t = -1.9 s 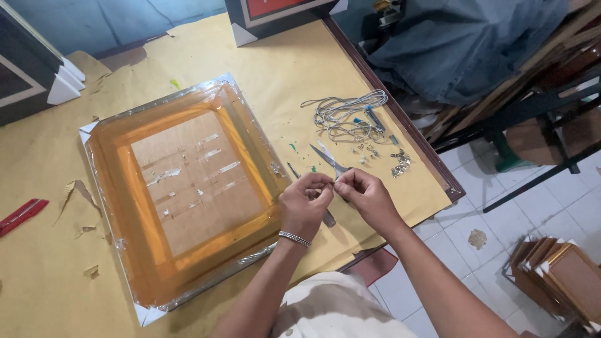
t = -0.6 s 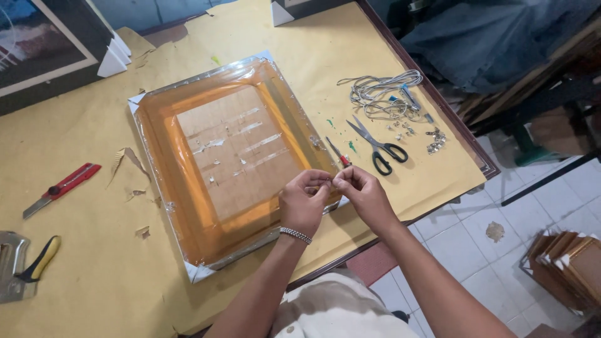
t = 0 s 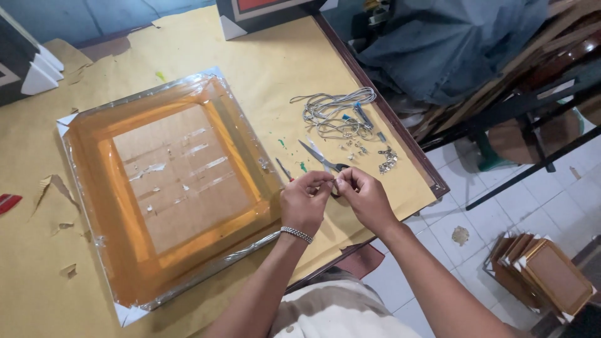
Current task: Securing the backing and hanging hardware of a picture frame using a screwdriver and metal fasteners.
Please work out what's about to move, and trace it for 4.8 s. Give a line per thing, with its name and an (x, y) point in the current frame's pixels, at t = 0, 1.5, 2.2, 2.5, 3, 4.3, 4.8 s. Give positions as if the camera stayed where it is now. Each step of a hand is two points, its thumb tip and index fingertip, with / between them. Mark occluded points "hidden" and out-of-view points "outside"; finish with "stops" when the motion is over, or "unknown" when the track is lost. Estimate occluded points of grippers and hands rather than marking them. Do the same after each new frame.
small metal hanger: (334, 179) (306, 176) (297, 181) (292, 183) (293, 180) stops
small screw: hidden (362, 144) (300, 180) (301, 177) (294, 180) stops
left hand: (329, 185)/(333, 178) (307, 182)/(305, 176) (295, 187)/(295, 180) (291, 189)/(290, 182) (291, 185)/(291, 179) (292, 185)/(290, 177) (289, 182)/(286, 174)
right hand: (337, 181)/(336, 186) (362, 139)/(365, 142) (306, 182)/(300, 175) (305, 179)/(301, 173) (299, 189)/(298, 177) (296, 182)/(291, 172) (301, 180)/(290, 169)

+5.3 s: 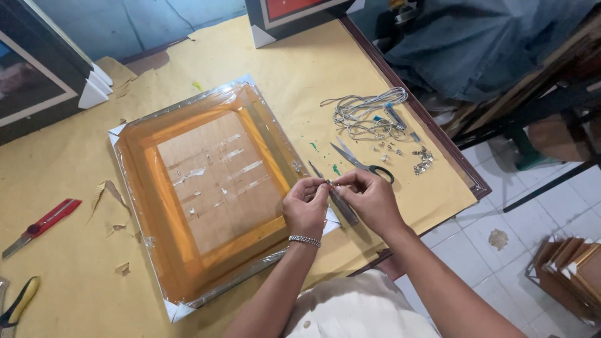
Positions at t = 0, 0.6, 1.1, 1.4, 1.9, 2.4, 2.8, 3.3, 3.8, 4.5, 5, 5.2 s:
screwdriver with clear handle and red collar: (334, 193) (334, 193) (334, 193) (334, 193) (334, 193) (334, 193) (334, 193) (334, 193) (334, 193) (333, 189) (312, 191) (281, 204)
small metal hanger: (331, 184) (335, 185) (333, 185) (336, 187) (333, 187) (335, 185) (334, 185) (337, 187) (337, 188) (219, 208) (157, 255) (158, 261)
left hand: (326, 186)/(325, 179) (333, 190)/(331, 182) (331, 190)/(331, 182) (333, 191)/(332, 183) (332, 191)/(332, 183) (331, 187)/(332, 184) (333, 192)/(330, 187) (333, 192)/(333, 187) (335, 197)/(333, 191) (220, 214)/(219, 208) (162, 259)/(156, 255) (163, 264)/(157, 259)
right hand: (338, 191)/(335, 180) (338, 193)/(337, 182) (341, 197)/(336, 188) (341, 193)/(338, 185) (334, 189)/(332, 181) (337, 182)/(335, 183) (339, 186)/(338, 184) (343, 182)/(340, 190) (343, 187)/(340, 192) (343, 222)/(344, 203) (307, 220)/(309, 221) (272, 234)/(275, 234)

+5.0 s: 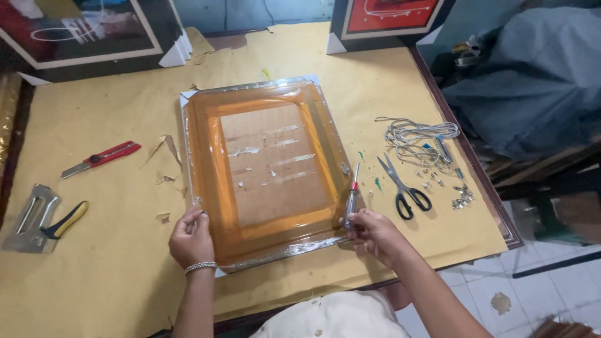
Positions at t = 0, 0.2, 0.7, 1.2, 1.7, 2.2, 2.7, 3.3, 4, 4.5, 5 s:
screwdriver with clear handle and red collar: (353, 194) (317, 199) (220, 238) (204, 244) (201, 212) (178, 199) (176, 203) (161, 203) (166, 197) (171, 194) (175, 192)
small metal hanger: (203, 211) (202, 217) (189, 223) (187, 223) (188, 204) (190, 204) (189, 204) stops
left hand: (206, 216)/(202, 211) (206, 222)/(201, 216) (188, 229)/(187, 224) (188, 228)/(187, 224) (187, 206)/(187, 201) stops
right hand: (349, 217)/(349, 219) (314, 221)/(314, 223) (224, 257)/(230, 263) (213, 262)/(212, 256) (209, 219)/(215, 206) (179, 198)/(187, 188) (174, 203)/(183, 194) (169, 193)/(155, 199) (173, 193)/(162, 193) (176, 188)/(166, 186) (166, 192)/(179, 183)

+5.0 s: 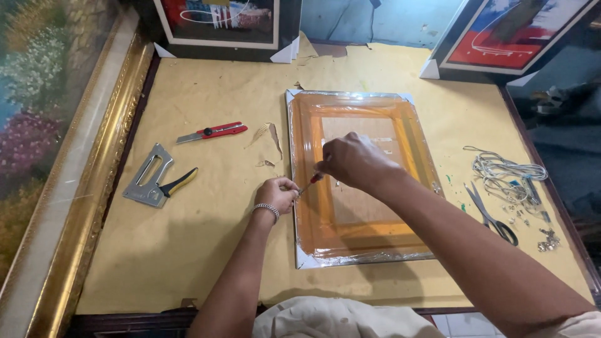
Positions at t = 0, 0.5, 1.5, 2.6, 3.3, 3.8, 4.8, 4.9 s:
right hand: (318, 174)/(326, 169) (337, 180)/(319, 170) (322, 186)/(315, 160) (308, 182)/(323, 175) (326, 178)/(324, 183) (315, 168)/(330, 174) (312, 174)/(329, 179) (321, 178)/(314, 159)

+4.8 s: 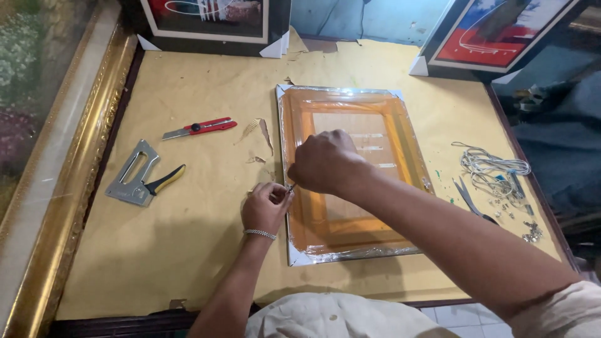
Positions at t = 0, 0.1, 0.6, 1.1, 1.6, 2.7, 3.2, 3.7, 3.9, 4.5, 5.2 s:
right hand: (298, 169)/(315, 174) (307, 172)/(300, 153) (305, 161)/(308, 172) (295, 170)/(311, 168) (326, 165)/(308, 176) (313, 178)/(306, 181) (291, 175)/(313, 173) (305, 166)/(305, 181) (312, 154)/(317, 168) (316, 175)/(305, 180) (328, 171)/(303, 174)

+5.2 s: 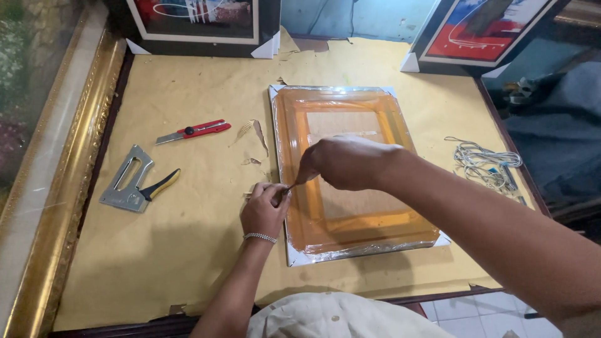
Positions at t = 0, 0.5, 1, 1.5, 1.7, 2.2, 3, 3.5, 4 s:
right hand: (325, 170)/(300, 173) (309, 163)/(316, 174) (314, 174)/(305, 180) (320, 174)/(304, 160) (315, 176)/(298, 179) (317, 167)/(312, 163) (306, 171)/(303, 168) (308, 167)/(313, 178) (325, 165)/(306, 174)

